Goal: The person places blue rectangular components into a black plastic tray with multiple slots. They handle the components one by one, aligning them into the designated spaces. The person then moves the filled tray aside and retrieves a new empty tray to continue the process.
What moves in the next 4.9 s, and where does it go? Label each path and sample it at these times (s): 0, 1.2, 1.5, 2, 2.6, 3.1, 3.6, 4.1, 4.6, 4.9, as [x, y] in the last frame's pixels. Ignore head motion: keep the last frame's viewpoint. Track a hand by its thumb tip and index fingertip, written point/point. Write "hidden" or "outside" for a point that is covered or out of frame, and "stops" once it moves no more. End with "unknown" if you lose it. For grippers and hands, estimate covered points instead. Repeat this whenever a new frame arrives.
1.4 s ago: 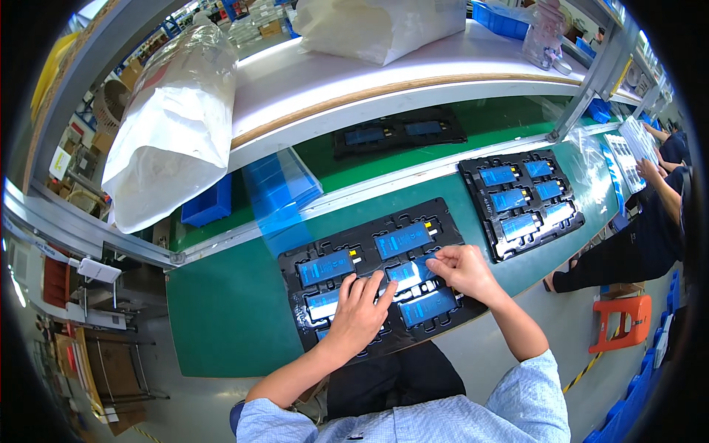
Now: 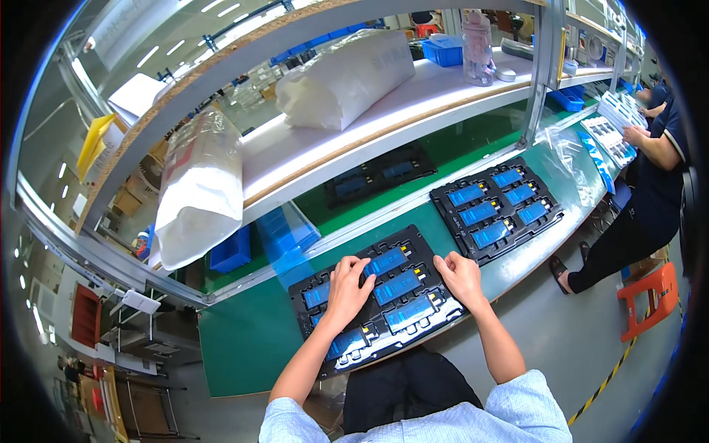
battery with blue film: [385, 262] [395, 257] [395, 258] [385, 260] [390, 246] [389, 246] [390, 246] [392, 248] [386, 265] [384, 264]
left hand: [372, 277]/[367, 261] [396, 271]/[385, 255] [398, 272]/[387, 252] [367, 272]/[365, 252] [377, 269]/[368, 240] [374, 267]/[368, 240] [372, 269]/[366, 242] [373, 271]/[368, 245] [357, 259]/[350, 241] [375, 275]/[368, 256]
right hand: [436, 259]/[448, 270] [431, 253]/[443, 259] [402, 252]/[404, 245] [406, 253]/[409, 252] [411, 234]/[412, 242] [411, 236]/[412, 243] [413, 226]/[412, 244] [411, 233]/[408, 242] [401, 249]/[406, 248] [402, 252]/[405, 231]

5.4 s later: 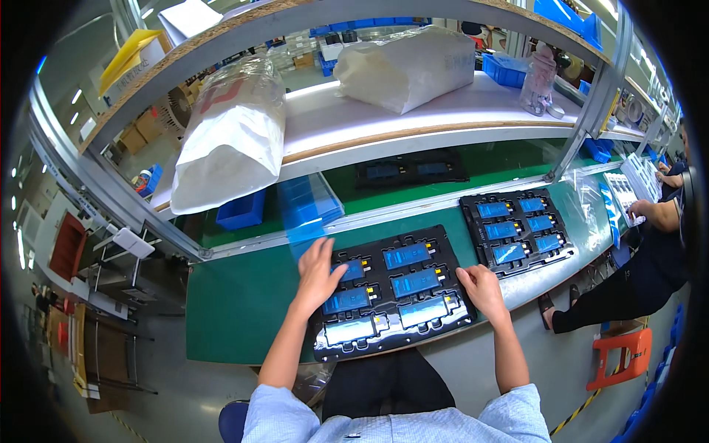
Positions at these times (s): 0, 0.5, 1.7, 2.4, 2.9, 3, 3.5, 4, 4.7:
black plastic battery tray: [388, 295] [384, 290] [428, 271] [443, 278] [424, 288] stops
battery with blue film: [350, 330] [350, 330] [350, 330] [350, 330] [350, 330] [350, 330] [398, 325] stops
left hand: [343, 267]/[330, 240] [319, 329]/[305, 312] [359, 317]/[349, 290] [375, 319]/[364, 293] [355, 334]/[337, 310] [357, 331]/[342, 306] [385, 342]/[390, 318] [388, 339]/[377, 280] [373, 321]/[354, 282]
right hand: [461, 271]/[466, 275] [467, 281]/[472, 275] [498, 304]/[497, 284] [509, 314]/[509, 292] [488, 321]/[489, 302] stops

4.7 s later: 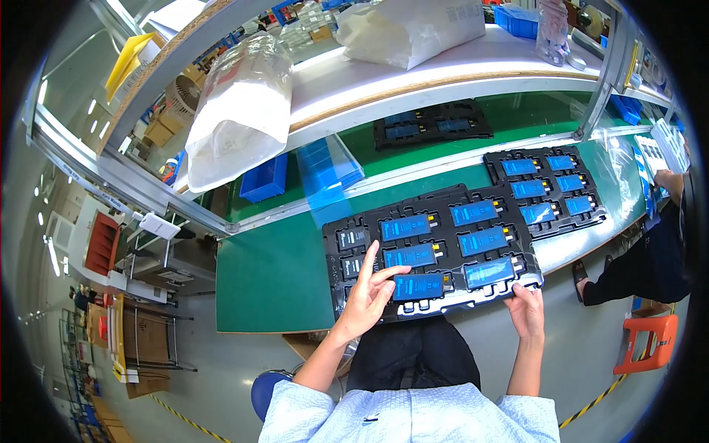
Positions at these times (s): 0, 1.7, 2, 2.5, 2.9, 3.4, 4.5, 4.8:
black plastic battery tray: [449, 250] [448, 243] [505, 203] [544, 187] [538, 181] [542, 176] [541, 187] [541, 188]
battery with blue film: [418, 287] [538, 210] stops
left hand: [393, 284]/[373, 243] [374, 284]/[358, 260] [436, 247]/[414, 206] [502, 215]/[483, 179] [501, 202]/[475, 176] [503, 191]/[478, 172] [505, 204]/[483, 183] [504, 208]/[481, 184]
right hand: [517, 286]/[519, 267] [515, 273]/[510, 265] [564, 235]/[561, 228] [592, 205]/[587, 203] [594, 192]/[588, 194] [602, 185]/[595, 193] [598, 202]/[596, 217] [594, 207]/[596, 222]

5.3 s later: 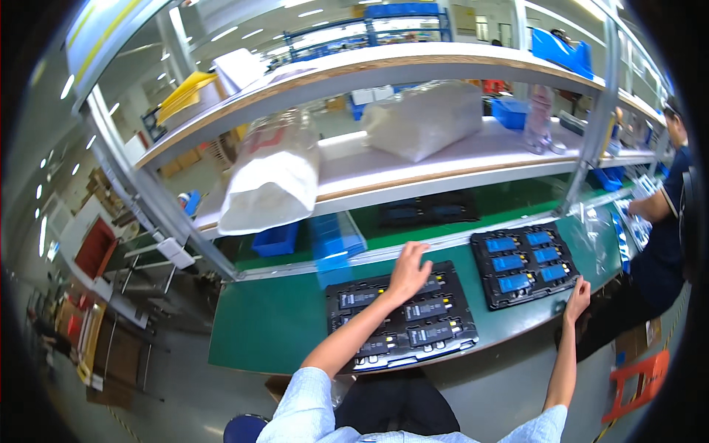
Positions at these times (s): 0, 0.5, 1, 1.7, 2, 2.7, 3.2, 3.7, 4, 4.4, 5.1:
sheet of blue protective films: [333, 269] [336, 264] [341, 263] [356, 268] [354, 266] [300, 260] [312, 282] stops
blue film strip: hidden hidden hidden hidden hidden [401, 273] [405, 274] [370, 304] stops
left hand: [428, 263]/[426, 246] [328, 269]/[311, 254] [349, 285]/[334, 259] [353, 290]/[355, 291] [351, 286]/[353, 289] [317, 292]/[314, 286] [345, 319]/[349, 306] [344, 320]/[344, 309] [344, 320]/[342, 308] unknown
right hand: [581, 277]/[577, 287] [404, 263]/[409, 262] [372, 268]/[373, 271] [376, 284]/[380, 287] [375, 283]/[376, 282] [417, 272]/[415, 275] [417, 271]/[418, 275] [383, 294]/[387, 300] stops

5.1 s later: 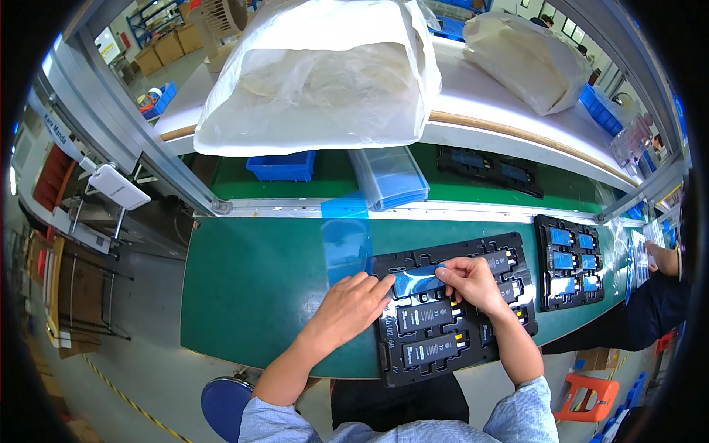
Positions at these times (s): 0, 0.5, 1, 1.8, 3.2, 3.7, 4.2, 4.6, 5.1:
sheet of blue protective films: [346, 238] [348, 241] [356, 229] [402, 262] [346, 269] [348, 267] [355, 268] [356, 266] [391, 374]
left hand: [387, 302]/[391, 282] [383, 306]/[396, 288] [374, 291]/[388, 278] [390, 292]/[391, 281] [388, 329]/[389, 321] [389, 329]/[389, 319] [388, 332]/[400, 323] [385, 333]/[396, 324] [386, 372]/[401, 363]
right hand: [438, 272]/[438, 276] [436, 273]/[436, 277] [454, 255]/[462, 257] [427, 287]/[431, 274] [449, 311]/[447, 314] [444, 310]/[449, 322] [443, 312]/[444, 318] [440, 315]/[446, 312] [429, 379]/[427, 364]

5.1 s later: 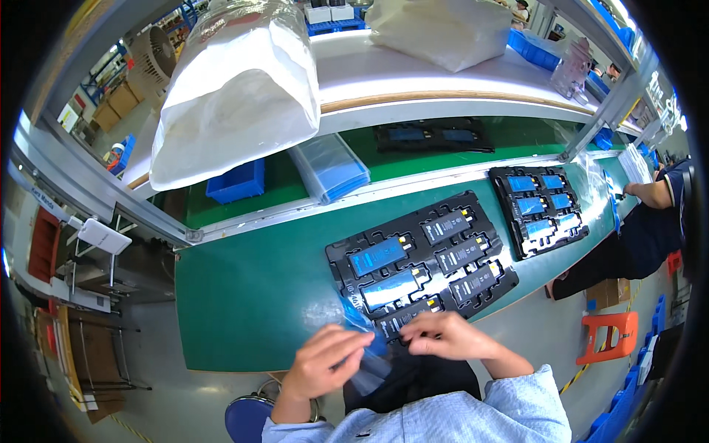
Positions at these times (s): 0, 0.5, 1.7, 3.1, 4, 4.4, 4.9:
sheet of blue protective films: [363, 349] [391, 349] [408, 367] [340, 355] [335, 361] stops
left hand: [360, 348]/[369, 337] [381, 386]/[361, 348] [402, 391]/[399, 387] [384, 353]/[377, 342] [379, 357]/[384, 336] stops
right hand: [410, 349]/[406, 336] [417, 369]/[417, 363] [433, 381]/[428, 372] [424, 305]/[424, 306] [422, 307]/[424, 305] stops

